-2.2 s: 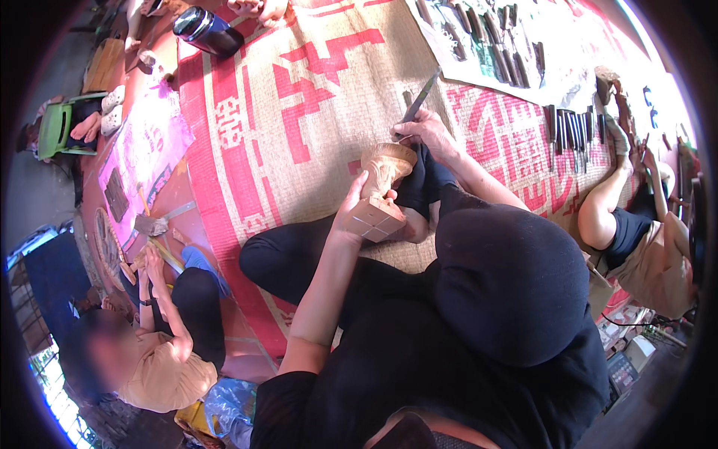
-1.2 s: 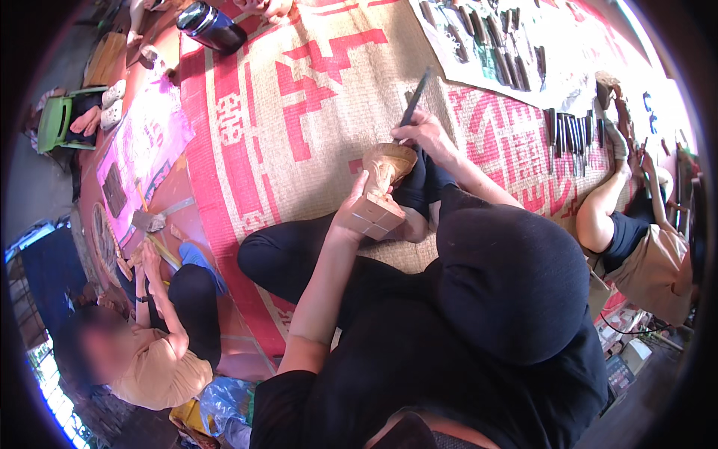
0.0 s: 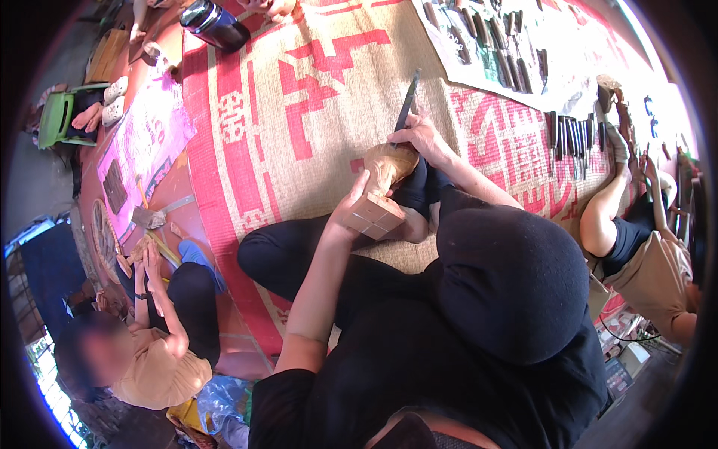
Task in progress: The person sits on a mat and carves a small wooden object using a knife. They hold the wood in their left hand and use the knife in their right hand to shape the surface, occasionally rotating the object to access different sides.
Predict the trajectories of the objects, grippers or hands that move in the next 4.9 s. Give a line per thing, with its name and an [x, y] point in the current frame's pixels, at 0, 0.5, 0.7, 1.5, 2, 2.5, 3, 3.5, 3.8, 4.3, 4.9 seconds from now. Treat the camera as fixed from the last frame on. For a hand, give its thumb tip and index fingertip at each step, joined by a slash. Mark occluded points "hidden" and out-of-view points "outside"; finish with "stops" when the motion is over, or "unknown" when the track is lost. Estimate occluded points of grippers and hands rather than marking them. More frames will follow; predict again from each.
dark metal carving knife: [406, 106] [413, 104] [416, 109] [426, 103] [433, 102] [432, 110] [425, 114] [418, 116] [438, 105] [436, 106] [427, 111]
left hand: [362, 174]/[379, 177] [389, 177]/[365, 154] [386, 177]/[366, 154] stops
right hand: [390, 138]/[393, 138] [400, 133]/[400, 130] [400, 137]/[400, 135] [407, 128]/[407, 126] [413, 130]/[413, 128] [413, 137]/[412, 135] [409, 144]/[408, 140] [405, 147]/[404, 145] [418, 131]/[416, 131] [414, 134]/[413, 132] [411, 142]/[410, 140]

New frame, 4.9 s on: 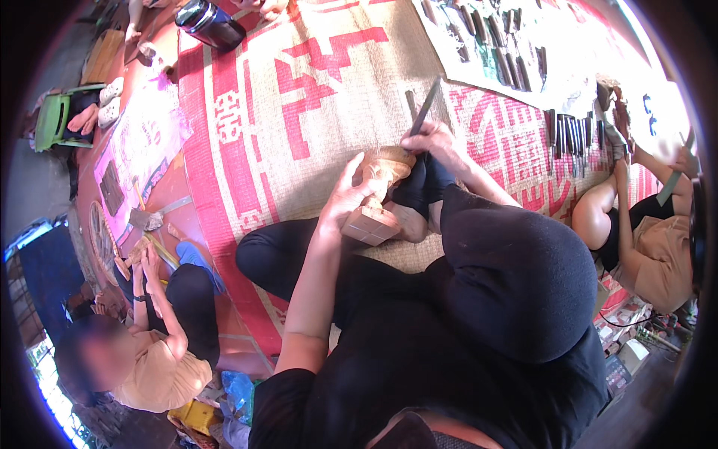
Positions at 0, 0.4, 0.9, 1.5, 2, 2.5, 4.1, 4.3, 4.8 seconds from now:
dark metal carving knife: [424, 110] [435, 107] [422, 113] [416, 112] [423, 110] [433, 108] [420, 111] [411, 113] [410, 114]

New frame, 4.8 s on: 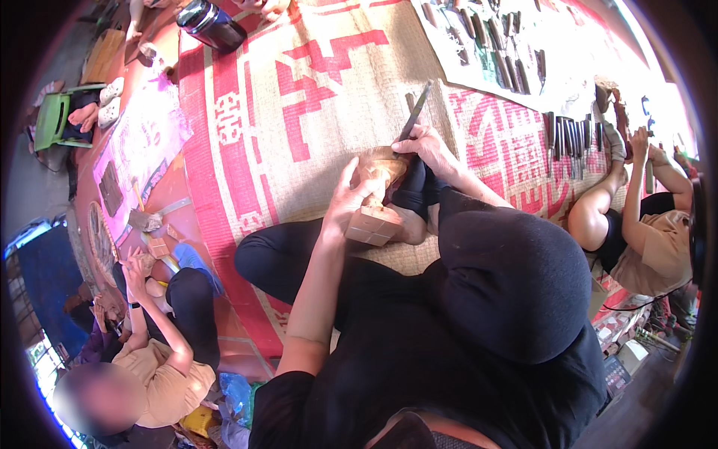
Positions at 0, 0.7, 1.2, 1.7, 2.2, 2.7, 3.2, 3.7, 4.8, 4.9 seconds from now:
dark metal carving knife: [414, 117] [424, 109] [411, 113] [412, 114] [414, 115] [419, 112] [428, 104] [429, 103] [404, 112] [408, 111]
right hand: [399, 144]/[397, 143] [404, 135]/[404, 134] [401, 142]/[405, 144] [399, 142]/[401, 142] [399, 144]/[399, 140] [403, 139]/[402, 136] [408, 130]/[407, 130] [408, 129]/[407, 130] [396, 147]/[395, 144] [397, 143]/[396, 141]

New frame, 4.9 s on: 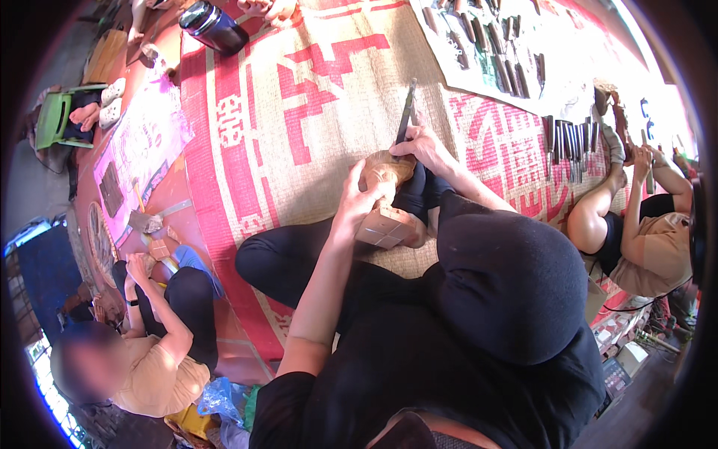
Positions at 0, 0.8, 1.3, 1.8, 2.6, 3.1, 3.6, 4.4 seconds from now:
dark metal carving knife: [405, 116] [401, 117] [405, 116] [419, 101] [402, 113] [414, 98] [397, 107] [404, 101]
right hand: [395, 147]/[394, 145] [393, 148]/[394, 147] [396, 140]/[394, 138] [401, 132]/[401, 130] [392, 142]/[393, 141] [396, 130]/[398, 132] [385, 142]/[388, 142] [389, 135]/[390, 134]

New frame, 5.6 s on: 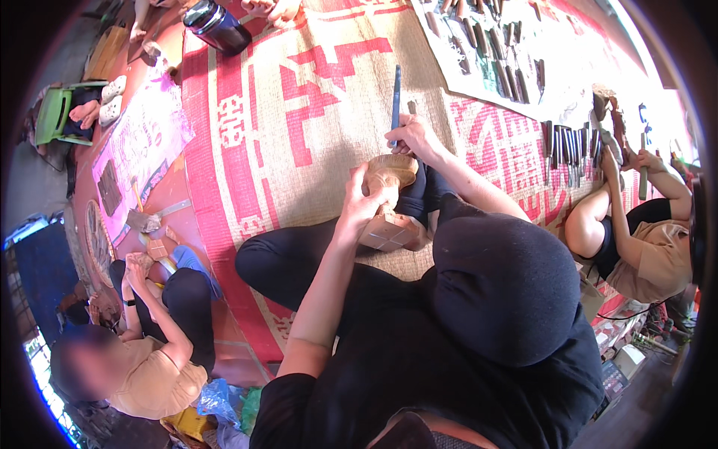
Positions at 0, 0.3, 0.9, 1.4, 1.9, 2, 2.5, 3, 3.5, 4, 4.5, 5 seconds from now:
dark metal carving knife: [396, 104] [377, 120] [378, 109] [388, 102] [390, 102] [378, 114] [385, 121] [384, 121] [403, 111] [412, 109] [418, 112] [404, 120]
right hand: [385, 137]/[387, 139] [375, 155]/[379, 154] [376, 141]/[378, 141] [379, 139]/[383, 140] [380, 137]/[381, 137] [376, 146]/[379, 146] [379, 152]/[381, 152] [381, 150]/[384, 150] [390, 142]/[393, 144] [398, 136]/[399, 138] [399, 140]/[401, 140] [393, 151]/[395, 150]

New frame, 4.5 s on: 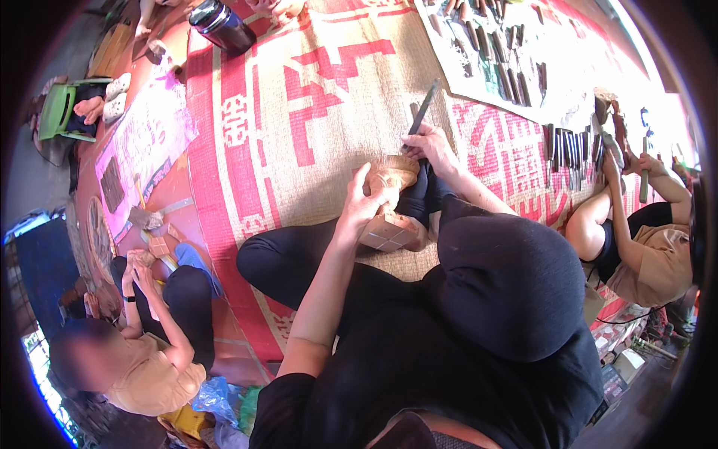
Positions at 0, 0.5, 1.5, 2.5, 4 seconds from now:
dark metal carving knife: [422, 113] [408, 122] [414, 123] [412, 120] [425, 115]

